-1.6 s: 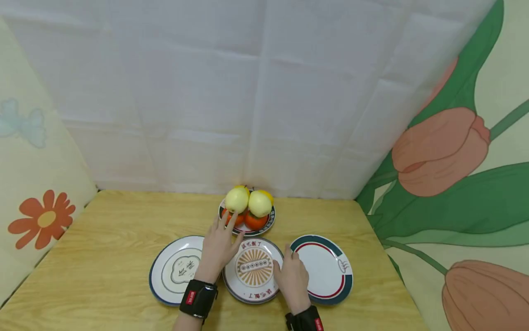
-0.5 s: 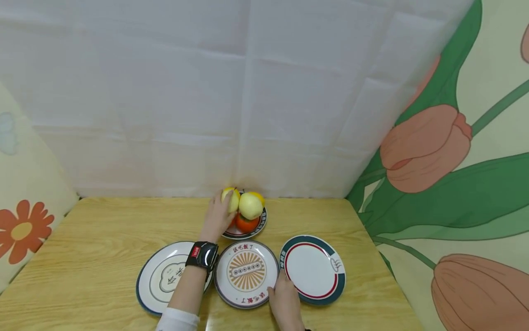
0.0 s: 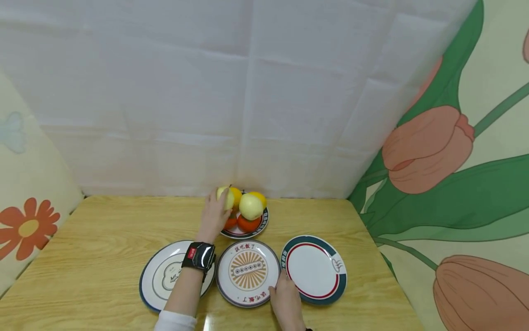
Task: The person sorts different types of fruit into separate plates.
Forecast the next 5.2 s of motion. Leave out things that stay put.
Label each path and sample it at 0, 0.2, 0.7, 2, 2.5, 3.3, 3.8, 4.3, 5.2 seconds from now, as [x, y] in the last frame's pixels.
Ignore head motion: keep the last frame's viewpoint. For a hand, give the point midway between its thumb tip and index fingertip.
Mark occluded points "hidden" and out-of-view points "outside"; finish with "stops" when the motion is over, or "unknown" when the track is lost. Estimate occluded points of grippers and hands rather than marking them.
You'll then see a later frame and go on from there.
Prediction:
pale yellow-green pear: [224, 199] [218, 201] [195, 234] [175, 258] stops
pale yellow-green pear: [251, 207] [251, 207] [251, 207] [251, 207] [251, 207] [253, 208] [232, 231] [205, 259] [198, 266]
left hand: [221, 200] [214, 203] [191, 236] [193, 239] [246, 210] [251, 211] [228, 236] [204, 266] [207, 266]

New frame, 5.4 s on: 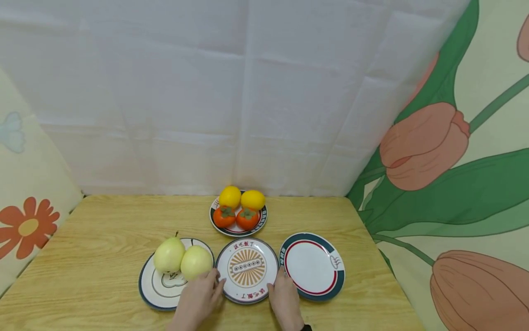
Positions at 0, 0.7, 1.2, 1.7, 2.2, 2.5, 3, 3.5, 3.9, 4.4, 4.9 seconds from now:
orange-red persimmon: [247, 219] [247, 219] [245, 220] [244, 220] [244, 229] [238, 246] [238, 256] stops
right hand: [268, 279] [251, 220] [231, 219] [233, 220] [231, 233] [225, 252] [225, 261] [220, 254] [214, 219] stops

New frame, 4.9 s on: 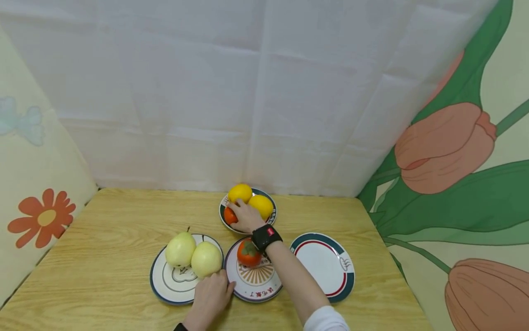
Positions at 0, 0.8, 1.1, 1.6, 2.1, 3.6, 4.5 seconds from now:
orange-red persimmon: [232, 214] [262, 241] [268, 265] [265, 277] stops
yellow lemon: [260, 207] [260, 207] [260, 207] [260, 207] [260, 207] [271, 207] [320, 238]
right hand: [220, 215] [250, 247] [254, 272] [250, 286] [249, 257] [262, 210] [311, 240]

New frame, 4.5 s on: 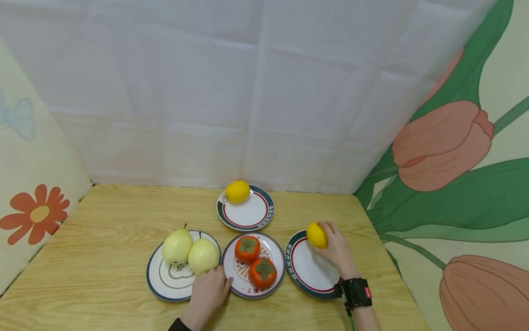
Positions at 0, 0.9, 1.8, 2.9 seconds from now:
right hand: [308, 238] [303, 235] [226, 194] [234, 198]

